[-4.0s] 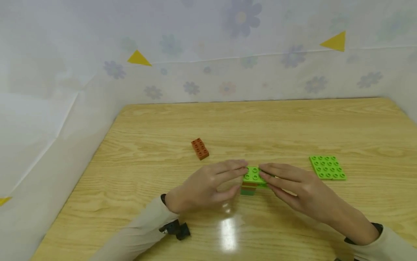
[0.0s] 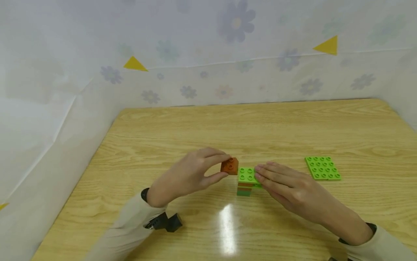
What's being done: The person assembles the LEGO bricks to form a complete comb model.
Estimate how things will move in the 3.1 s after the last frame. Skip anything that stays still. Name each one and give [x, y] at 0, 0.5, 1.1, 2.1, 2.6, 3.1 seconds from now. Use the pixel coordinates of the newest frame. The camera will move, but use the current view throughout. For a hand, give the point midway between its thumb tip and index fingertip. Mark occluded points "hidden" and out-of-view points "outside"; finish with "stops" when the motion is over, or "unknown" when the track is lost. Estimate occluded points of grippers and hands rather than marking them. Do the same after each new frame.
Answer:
brown square LEGO brick: [229, 166] [240, 170] [246, 171] stops
left hand: [231, 168] [241, 172] [247, 176] [248, 177] [246, 180] [247, 171]
right hand: [263, 182] [262, 183] [264, 177] [259, 179] [256, 179] [255, 181]

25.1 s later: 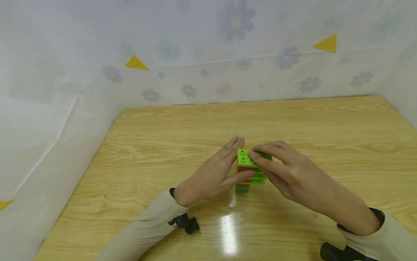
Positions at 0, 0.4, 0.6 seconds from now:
left hand: [250, 158] [248, 167] [247, 168]

